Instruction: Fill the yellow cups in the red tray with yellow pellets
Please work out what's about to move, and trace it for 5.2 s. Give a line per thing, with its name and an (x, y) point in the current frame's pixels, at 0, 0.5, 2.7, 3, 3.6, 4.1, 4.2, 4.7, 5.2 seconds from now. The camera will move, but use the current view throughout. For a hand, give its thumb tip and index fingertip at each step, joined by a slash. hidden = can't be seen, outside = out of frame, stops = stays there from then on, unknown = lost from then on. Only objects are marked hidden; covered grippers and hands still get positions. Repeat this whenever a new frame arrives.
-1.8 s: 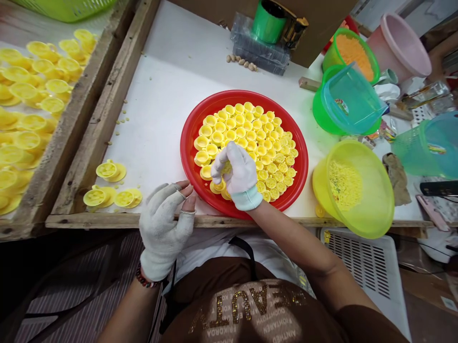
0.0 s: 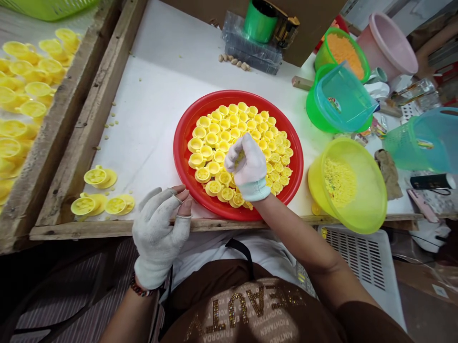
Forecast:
handful of yellow pellets: hidden hidden (331, 192) (364, 164) (251, 160) (256, 147) (262, 141) (269, 135) (279, 140)
left hand: (188, 204)/(191, 195) (189, 203)/(191, 195) (190, 200)/(192, 192) (189, 200)/(192, 190) (226, 212)/(231, 197) (225, 210)/(224, 194) stops
right hand: (250, 130)/(239, 151) (250, 135)/(234, 157) (324, 174)/(323, 184) (361, 145)/(352, 169) (260, 127)/(248, 147) (264, 116)/(255, 135) (271, 110)/(261, 133) (276, 108)/(267, 128) (286, 115)/(276, 135)

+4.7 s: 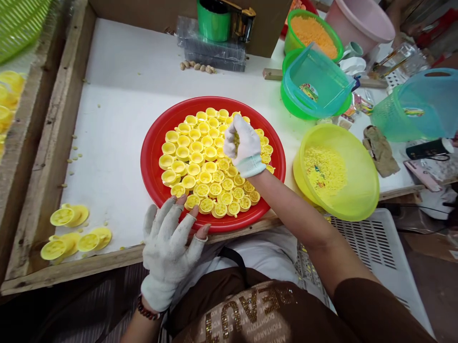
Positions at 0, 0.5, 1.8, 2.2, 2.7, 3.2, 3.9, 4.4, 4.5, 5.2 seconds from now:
handful of yellow pellets: (236, 140) (246, 145) hidden hidden hidden hidden hidden hidden hidden hidden
handful of yellow pellets: hidden hidden (310, 168) (333, 151) (250, 160) (256, 138) (257, 125) (250, 125) (247, 129) (242, 135)
right hand: (236, 112)/(233, 133) (246, 118)/(242, 140) (303, 164)/(308, 171) (336, 115)/(324, 147) (254, 128)/(245, 145) (268, 103)/(257, 128) (270, 91)/(260, 121) (260, 93)/(253, 122) (257, 91)/(250, 119) (247, 101)/(243, 128)

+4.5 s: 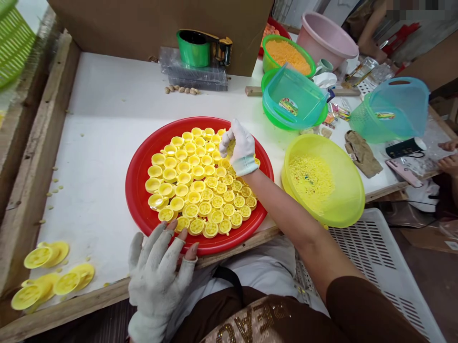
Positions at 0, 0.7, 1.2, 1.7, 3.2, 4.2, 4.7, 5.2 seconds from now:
handful of yellow pellets: (231, 148) (227, 155) (225, 156) (210, 153) hidden hidden hidden hidden
handful of yellow pellets: hidden hidden hidden hidden (264, 141) (241, 127) (244, 124) (238, 122)
right hand: (237, 113)/(233, 138) (228, 123)/(228, 147) (227, 127)/(228, 148) (206, 125)/(209, 143) (271, 106)/(262, 132) (248, 101)/(240, 121) (253, 98)/(247, 118) (248, 91)/(241, 113)

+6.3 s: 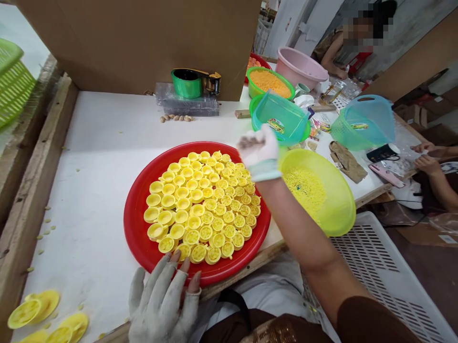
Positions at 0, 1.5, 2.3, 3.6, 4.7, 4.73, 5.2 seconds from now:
handful of yellow pellets: hidden (302, 183) (248, 148) (211, 138) (185, 142) (185, 143) (182, 148)
left hand: (192, 273)/(190, 261) (227, 159)/(227, 159) (212, 185)/(209, 178) (163, 194)/(164, 192) (158, 194)/(161, 193) stops
right hand: (268, 118)/(261, 141) (294, 170)/(296, 175) (253, 123)/(247, 142) (214, 113)/(211, 128) (182, 121)/(181, 133) (183, 121)/(181, 134) (184, 123)/(178, 141)

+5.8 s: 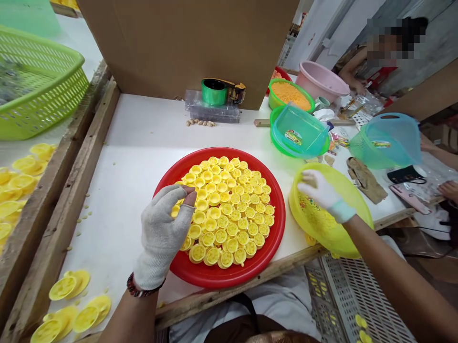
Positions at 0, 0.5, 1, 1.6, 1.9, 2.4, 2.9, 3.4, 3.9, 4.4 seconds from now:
handful of yellow pellets: hidden (313, 204) (263, 147) (229, 142) (222, 148) (230, 150) (240, 161) (233, 157) (237, 168) (234, 164)
right hand: (301, 183)/(303, 176) (310, 191)/(306, 198) (264, 116)/(262, 139) (233, 116)/(230, 135) (226, 120)/(221, 139) (232, 126)/(228, 145) (244, 139)/(238, 155) (239, 132)/(232, 153) (246, 142)/(238, 166) (243, 135)/(236, 161)

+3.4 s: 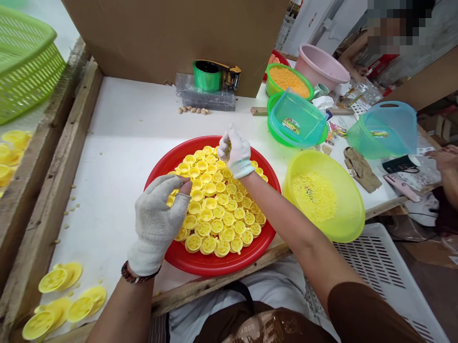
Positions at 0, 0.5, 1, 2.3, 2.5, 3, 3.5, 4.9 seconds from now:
handful of yellow pellets: (228, 146) (232, 158) (229, 154) hidden hidden hidden hidden hidden
handful of yellow pellets: hidden hidden hidden (300, 192) (321, 182) (236, 159) (216, 151) (204, 146)
right hand: (234, 119)/(227, 142) (242, 129)/(233, 155) (238, 122)/(231, 150) (296, 185)/(300, 187) (314, 162)/(313, 174) (239, 134)/(238, 145) (219, 124)/(216, 140) (204, 116)/(203, 137)

